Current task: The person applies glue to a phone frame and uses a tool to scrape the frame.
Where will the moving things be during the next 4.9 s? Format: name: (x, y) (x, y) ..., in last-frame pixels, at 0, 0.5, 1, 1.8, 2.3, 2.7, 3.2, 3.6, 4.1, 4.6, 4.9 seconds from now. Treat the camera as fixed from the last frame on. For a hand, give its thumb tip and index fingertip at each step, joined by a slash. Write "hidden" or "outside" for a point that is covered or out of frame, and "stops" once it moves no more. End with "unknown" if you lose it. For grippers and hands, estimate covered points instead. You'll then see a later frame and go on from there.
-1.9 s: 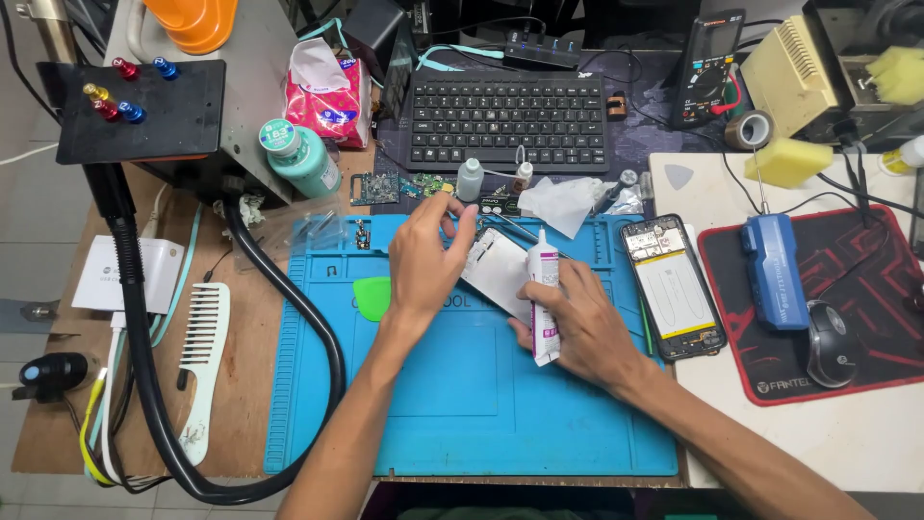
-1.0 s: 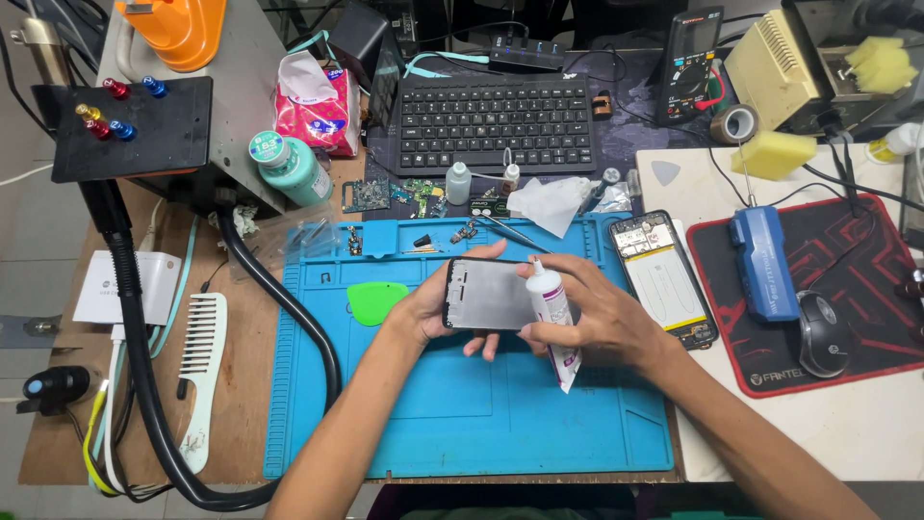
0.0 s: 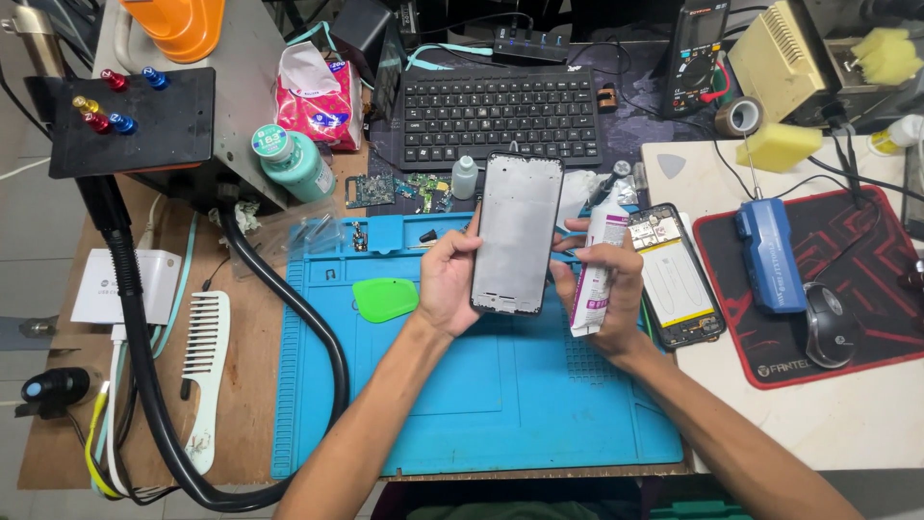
silver phone frame with black rim: (515, 235) (521, 235) (525, 252) (551, 293) (559, 309) (542, 290) (528, 267) (530, 273) (522, 268) (513, 286) (522, 294)
white and purple glue tube: (598, 267) (591, 269) (657, 244) (644, 244) (636, 250) (656, 248) (662, 256) (656, 261) (659, 268) stops
left hand: (482, 236)/(509, 184) (475, 235)/(509, 189) (502, 219)/(556, 224) (564, 273)/(573, 243) (573, 297)/(572, 253) (553, 272)/(563, 244) (520, 244)/(541, 217) (533, 255)/(543, 213) (502, 238)/(550, 215) (481, 242)/(567, 251) (486, 254)/(558, 226)
right hand: (557, 263)/(583, 251) (552, 265)/(575, 257) (618, 232)/(634, 228) (595, 230)/(620, 229) (594, 240)/(612, 239) (608, 227)/(634, 235) (607, 228)/(640, 239) (597, 240)/(632, 246) (607, 246)/(636, 258) stops

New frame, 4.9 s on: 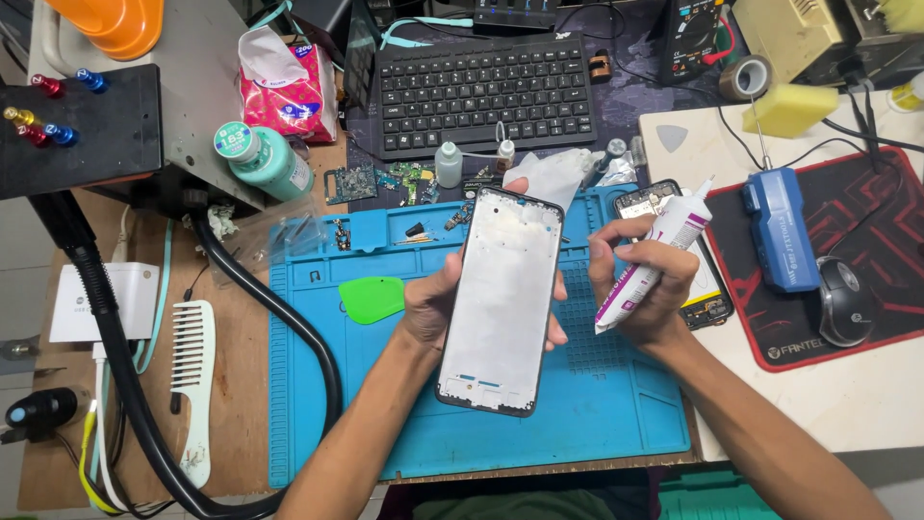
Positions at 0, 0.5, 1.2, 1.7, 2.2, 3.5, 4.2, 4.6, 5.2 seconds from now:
silver phone frame with black rim: (501, 300) (512, 286) (541, 270) (543, 272) (551, 274) (512, 281) (544, 282) (549, 271) (552, 272)
white and purple glue tube: (651, 261) (649, 262) (655, 251) (665, 266) (667, 292) (618, 295) (661, 289) (665, 279) (666, 289)
left hand: (459, 259)/(538, 222) (509, 283)/(502, 173) (574, 296)/(534, 198) (576, 294)/(539, 208) (581, 301)/(533, 212) (495, 238)/(560, 225) (579, 307)/(546, 212) (590, 301)/(573, 226) (589, 297)/(560, 224)
right hand: (597, 242)/(625, 251) (596, 243)/(623, 252) (610, 239)/(637, 237) (609, 255)/(644, 258) (598, 276)/(637, 284) (563, 273)/(584, 282) (590, 289)/(646, 281) (582, 270)/(644, 269) (588, 284)/(645, 279)

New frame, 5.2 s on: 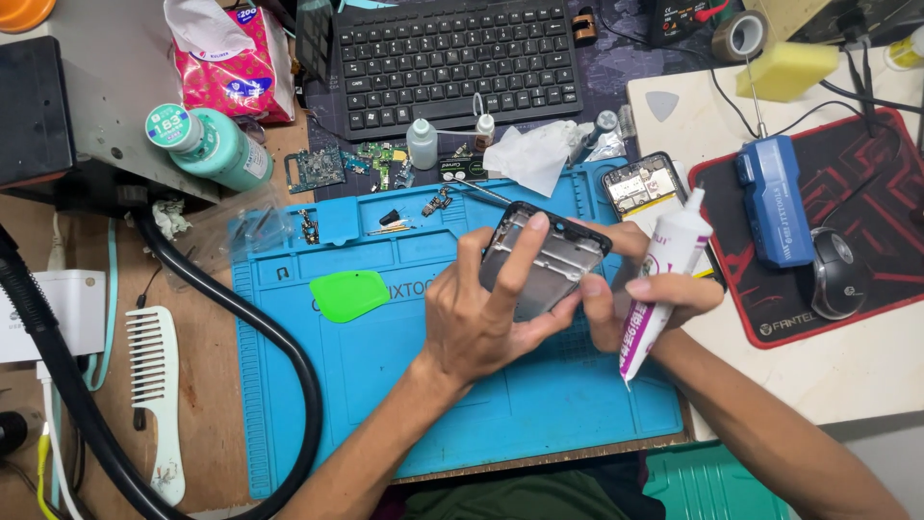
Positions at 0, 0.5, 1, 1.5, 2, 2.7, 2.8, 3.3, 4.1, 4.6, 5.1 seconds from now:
silver phone frame with black rim: (537, 270) (539, 283) (499, 288) (508, 257) (511, 238) (513, 242) (507, 240) (492, 239) (486, 241) (481, 235) (525, 216)
white and purple glue tube: (661, 286) (651, 344) (636, 252) (664, 217) (668, 209) (687, 175) (613, 181) (546, 211) (525, 225) (551, 203) (700, 91)
left hand: (577, 295)/(544, 220) (574, 297)/(544, 262) (505, 236)/(568, 219) (509, 273)/(563, 264) (550, 309)/(544, 182) (357, 220)/(510, 164) (359, 203)/(516, 174) (386, 199)/(503, 246) (382, 195)/(494, 186) (386, 206)/(500, 203) (491, 236)/(488, 202)
right hand: (576, 281)/(638, 275) (580, 315)/(586, 290) (564, 245)/(612, 249) (620, 215)/(659, 215) (620, 205)/(659, 202) (703, 212)/(618, 137) (583, 225)/(535, 148) (502, 207)/(477, 178) (475, 230)/(456, 198) (496, 220)/(490, 170) (710, 169)/(709, 87)

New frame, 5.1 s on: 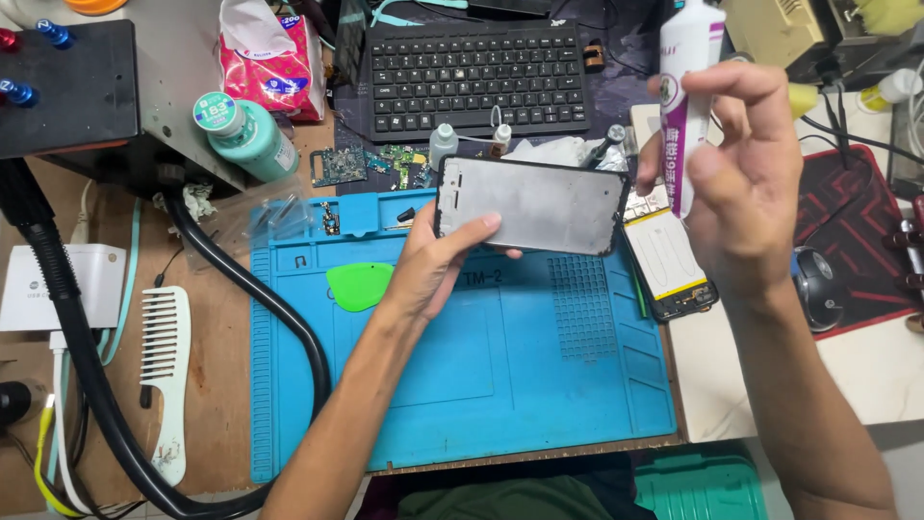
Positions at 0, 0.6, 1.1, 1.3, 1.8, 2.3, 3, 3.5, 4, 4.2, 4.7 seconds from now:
silver phone frame with black rim: (530, 207) (480, 253) (491, 271) (493, 274) (496, 277) (516, 286) (537, 302) (527, 301) (525, 300) (522, 295) (524, 307)
white and purple glue tube: (687, 101) (596, 226) (592, 226) (591, 226) (604, 242) stops
green-handled craft knife: (638, 283) (638, 283) (638, 283) (638, 283) (638, 283) (638, 283) (635, 284) (676, 319) (691, 318) (736, 323) (612, 301)
opened black phone with exposed battery: (664, 250) (664, 250) (664, 250) (664, 250) (664, 250) (655, 242) (695, 239) stops
left hand: (499, 221)/(495, 194) (480, 211)/(513, 208) (484, 217)/(549, 240) (480, 210)/(552, 238) (483, 211)/(527, 171) (514, 223)/(542, 179) (539, 242)/(568, 207) (526, 239)/(555, 204) (521, 246)/(559, 200) (518, 245)/(555, 198) (526, 263)/(534, 225)
right hand: (696, 154)/(695, 90) (585, 249)/(577, 230) (572, 244)/(572, 229) (569, 241)/(568, 216) (630, 239)/(670, 174) (637, 299)/(647, 287) (629, 316)/(648, 312) (702, 370)/(721, 377) (654, 290)/(659, 303) (693, 271)/(691, 283) (570, 268)/(578, 264)

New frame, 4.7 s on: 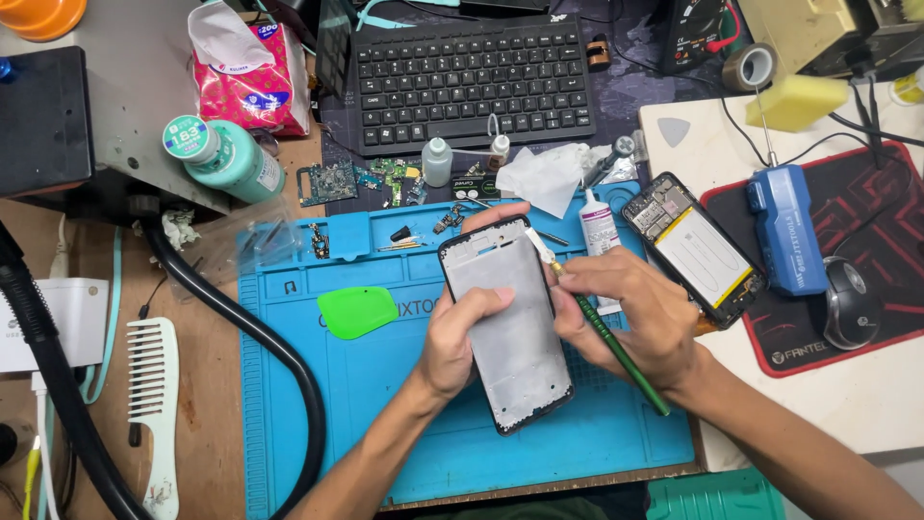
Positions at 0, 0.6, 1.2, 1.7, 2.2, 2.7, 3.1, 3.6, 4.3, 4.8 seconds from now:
green-handled craft knife: (596, 322) (582, 320) (570, 317) (570, 313) (570, 312) (573, 312) (572, 312) (572, 313) (588, 306) (590, 295)
left hand: (505, 278)/(516, 234) (513, 294)/(516, 213) (507, 292)/(512, 207) (501, 288)/(507, 205) (504, 287)/(509, 203) (508, 265)/(512, 202) (520, 269)/(524, 212) (514, 279)/(517, 230) (515, 264)/(547, 258) (511, 281)/(534, 246)
right hand: (552, 284)/(560, 280) (545, 290)/(551, 284) (543, 290)/(533, 277) (537, 290)/(537, 277) (542, 289)/(541, 277) (542, 290)/(547, 280) (543, 291)/(545, 281) (539, 283)/(545, 285) (550, 284)/(556, 285) (555, 264)/(556, 257)

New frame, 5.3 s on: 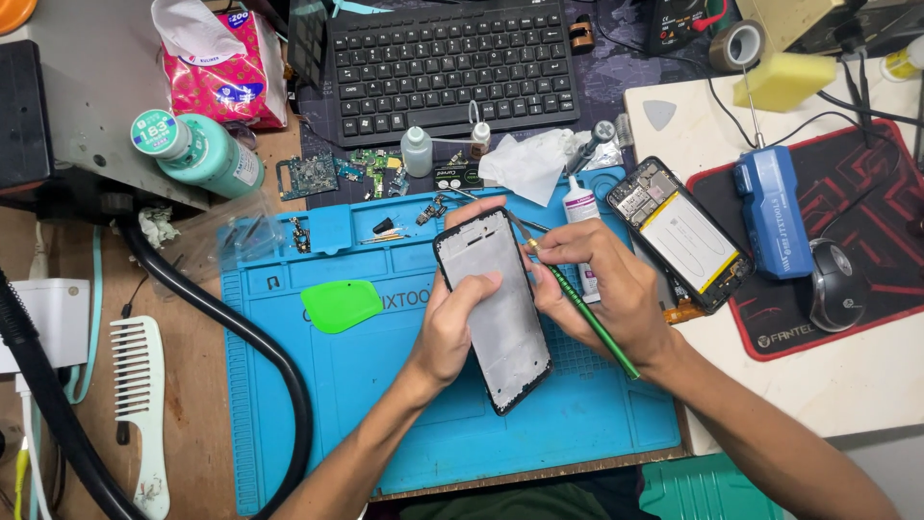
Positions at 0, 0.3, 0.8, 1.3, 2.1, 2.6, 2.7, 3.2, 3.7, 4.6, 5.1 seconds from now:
silver phone frame with black rim: (492, 311) (495, 310) (471, 316) (487, 313) (487, 319) (489, 325) (493, 323) (494, 321) (483, 334) (489, 317) (484, 319)
left hand: (500, 268)/(503, 242) (497, 273)/(502, 203) (489, 263)/(519, 243) (508, 254)/(513, 245) (508, 260)/(521, 244) (497, 286)/(526, 214) (513, 271)/(528, 231) (522, 267)/(524, 261) (510, 268)/(534, 244) (505, 283)/(535, 260) (507, 266)/(520, 250)
right hand: (533, 262)/(543, 256) (527, 263)/(532, 263) (541, 262)/(545, 266) (528, 269)/(531, 267) (528, 264)/(533, 272) (540, 269)/(548, 270) (538, 271)/(545, 272) (541, 264)/(544, 271) (543, 266)/(545, 271) (542, 259)/(549, 257) (543, 259)/(546, 263)

